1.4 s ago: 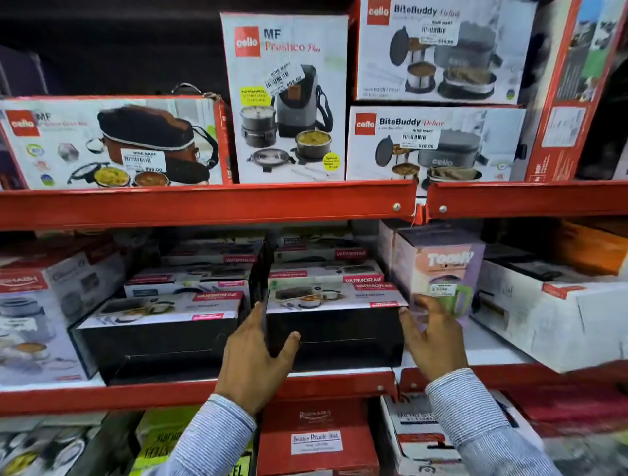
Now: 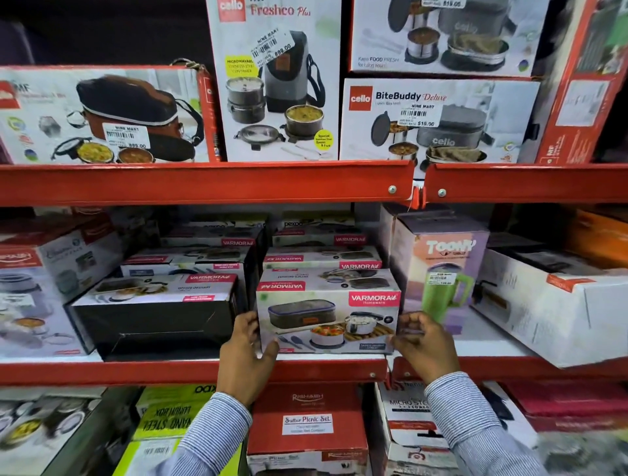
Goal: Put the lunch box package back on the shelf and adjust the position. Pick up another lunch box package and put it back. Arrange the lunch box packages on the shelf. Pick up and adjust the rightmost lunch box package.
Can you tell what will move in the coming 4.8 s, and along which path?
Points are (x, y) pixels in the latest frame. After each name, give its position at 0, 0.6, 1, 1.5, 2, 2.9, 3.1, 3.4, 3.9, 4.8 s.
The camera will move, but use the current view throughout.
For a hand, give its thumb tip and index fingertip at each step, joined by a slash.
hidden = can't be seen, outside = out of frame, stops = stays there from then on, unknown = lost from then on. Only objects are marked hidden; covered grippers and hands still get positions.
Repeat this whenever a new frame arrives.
Varmora lunch box package: (157, 315) (157, 315) (150, 317) (129, 297) (172, 314) (167, 319) (167, 320) (157, 320) stops
left hand: (275, 344)/(259, 315) (110, 330)/(94, 311) (97, 324)/(89, 317) (49, 292)/(42, 317) (100, 345)/(97, 322) (100, 342)/(96, 318) (97, 344)/(94, 319) (78, 344)/(70, 319) (193, 355)/(199, 347) (283, 350)/(252, 311)
right hand: (388, 342)/(398, 326) (252, 332)/(256, 312) (199, 309)/(234, 288) (208, 286)/(217, 307) (226, 337)/(241, 326) (225, 348)/(237, 330) (225, 349)/(239, 330) (229, 351)/(242, 330) (347, 352)/(349, 338) (392, 348)/(399, 324)

